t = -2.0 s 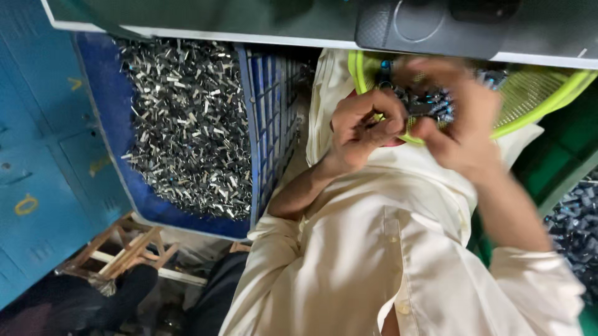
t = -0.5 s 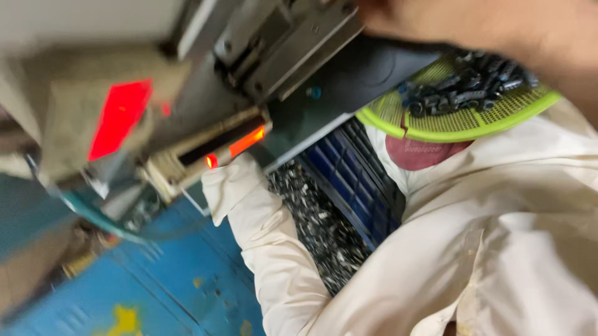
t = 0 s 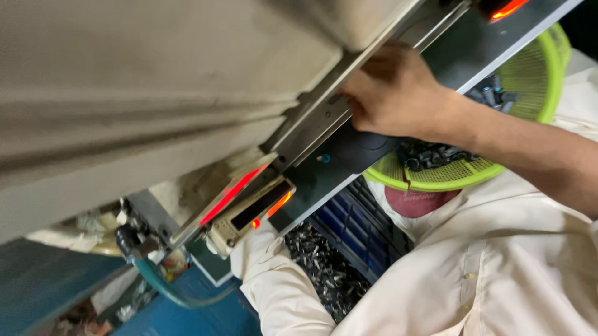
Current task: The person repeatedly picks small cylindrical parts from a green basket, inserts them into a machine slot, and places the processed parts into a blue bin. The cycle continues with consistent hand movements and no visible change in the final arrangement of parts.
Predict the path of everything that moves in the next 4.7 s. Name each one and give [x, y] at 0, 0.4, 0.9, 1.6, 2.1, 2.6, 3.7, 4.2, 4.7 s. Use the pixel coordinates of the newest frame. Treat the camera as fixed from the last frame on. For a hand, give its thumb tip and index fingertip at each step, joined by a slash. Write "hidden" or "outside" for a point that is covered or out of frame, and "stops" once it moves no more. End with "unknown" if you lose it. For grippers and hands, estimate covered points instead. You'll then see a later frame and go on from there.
grey cylindrical part with blue end: hidden hidden [364, 227] [446, 168] [421, 194] [425, 186] outside hidden hidden
left hand: [205, 98]/[210, 94] [204, 154]/[199, 143] [359, 232]/[356, 213] [202, 177]/[206, 172] [182, 139]/[188, 137] [172, 204]/[178, 199] [530, 142]/[485, 108] [488, 145]/[471, 127] [517, 131]/[503, 120]
right hand: [362, 92]/[335, 84] [379, 103]/[369, 100] [431, 191]/[423, 178] [448, 173]/[440, 162] [427, 199]/[419, 190] [431, 194]/[421, 180] outside unknown

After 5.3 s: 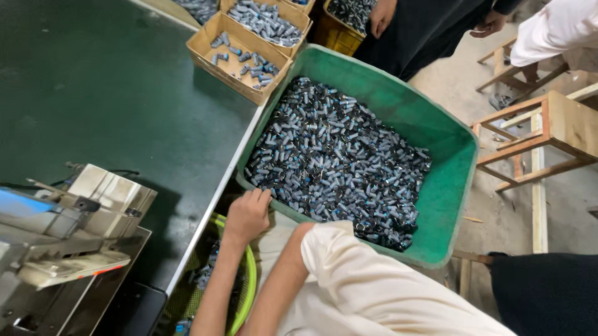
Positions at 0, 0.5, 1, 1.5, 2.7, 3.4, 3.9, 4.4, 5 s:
grey cylindrical part with blue end: hidden hidden hidden hidden hidden hidden outside [207, 314] [207, 322]
left hand: [272, 197]/[271, 188] [213, 305]/[189, 281] [210, 302]/[194, 297] [216, 312]/[211, 309] [210, 324]/[198, 318] outside outside [198, 335]/outside outside
right hand: outside/[205, 332] outside/[181, 321] [206, 301]/[194, 285] [228, 309]/[216, 300] [220, 298]/[225, 282] [94, 284]/[69, 300] outside [216, 305]/[213, 290] [216, 324]/[213, 302]

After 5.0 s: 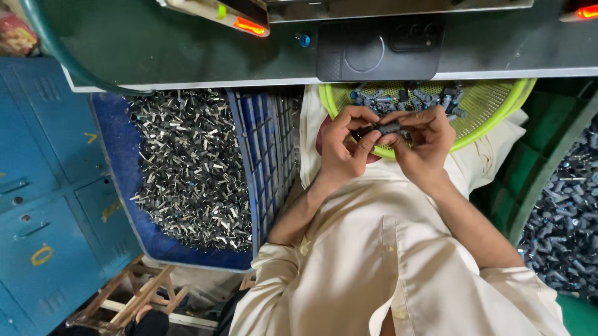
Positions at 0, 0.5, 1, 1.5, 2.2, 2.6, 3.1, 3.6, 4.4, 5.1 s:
grey cylindrical part with blue end: hidden hidden hidden hidden [425, 115] [429, 102] outside hidden hidden hidden
grey cylindrical part with blue end: hidden hidden hidden hidden hidden hidden hidden hidden [372, 97] outside
left hand: [379, 134]/[372, 119] [205, 163]/[220, 157] [334, 116]/[335, 109] [378, 123]/[376, 118] [405, 123]/[399, 115] [386, 145]/[401, 139] [375, 114]/[377, 122] [358, 81]/[363, 93] [355, 115]/[354, 106] [291, 112]/[289, 104]

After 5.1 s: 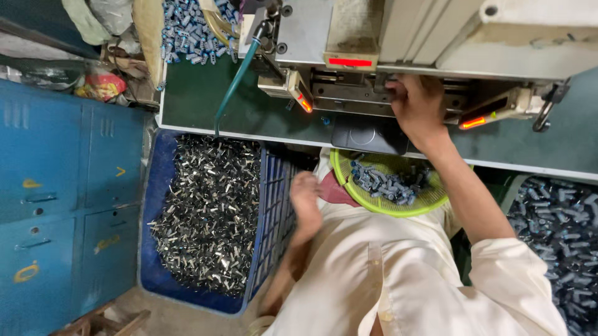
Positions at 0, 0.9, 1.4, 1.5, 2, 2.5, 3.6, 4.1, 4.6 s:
left hand: [310, 172]/[309, 167] [400, 174]/[395, 158] [401, 187]/[410, 181] [389, 183]/[397, 176] [378, 184]/[374, 175] [376, 179]/[382, 171] [373, 199]/[372, 187] [390, 199]/[394, 184] [394, 199]/[394, 189]
right hand: [401, 92]/[398, 87] [407, 202]/[403, 200] [424, 193]/[424, 189] [413, 194]/[416, 190] [392, 189]/[394, 180] [395, 183]/[410, 179] [410, 103]/[410, 103] [402, 171]/[393, 160] [413, 200]/[414, 193]

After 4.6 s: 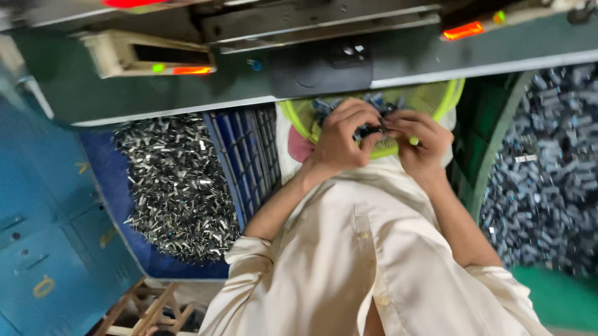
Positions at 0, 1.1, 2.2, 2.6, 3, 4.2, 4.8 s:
grey cylindrical part with blue end: [384, 125] outside hidden hidden hidden hidden hidden
grey cylindrical part with blue end: hidden hidden [347, 119] [370, 54] hidden hidden hidden
grey cylindrical part with blue end: hidden hidden hidden hidden hidden [360, 127] outside
left hand: [372, 135]/[370, 124] [284, 125]/[301, 129] [335, 133]/[328, 127] [264, 155]/[277, 148] [346, 133]/[344, 125] [345, 135]/[341, 126] [315, 138]/[321, 135]
right hand: [394, 130]/[395, 123] outside [349, 122]/[370, 109] [363, 53]/[381, 46] unknown

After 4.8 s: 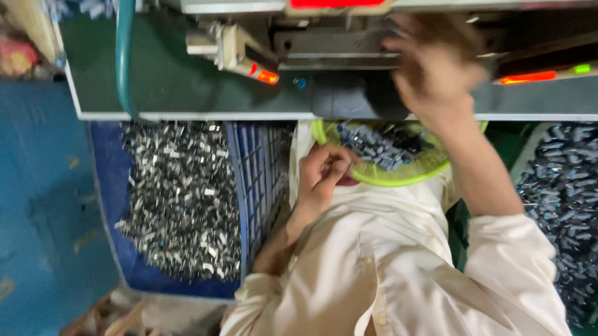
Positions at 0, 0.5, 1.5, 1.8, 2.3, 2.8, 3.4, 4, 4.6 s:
grey cylindrical part with blue end: hidden hidden [343, 151] [378, 134] [388, 17] hidden hidden hidden hidden
grey cylindrical part with blue end: hidden hidden hidden hidden hidden hidden hidden [390, 152] [402, 148]
left hand: [344, 163]/[347, 160] [307, 157]/[312, 162] [338, 159]/[332, 156] [294, 169]/[295, 169] [281, 158]/[289, 154] [353, 142]/[353, 140] [362, 146]/[372, 132] [381, 159]/[382, 149] [384, 173]/[380, 170]
right hand: [415, 56]/[402, 40] [354, 133]/[351, 121] [341, 157]/[350, 145] [373, 139]/[387, 129] [407, 18]/[403, 5] [425, 132]/[410, 133] [392, 151]/[390, 143] [394, 153]/[400, 148] [403, 145]/[411, 144]

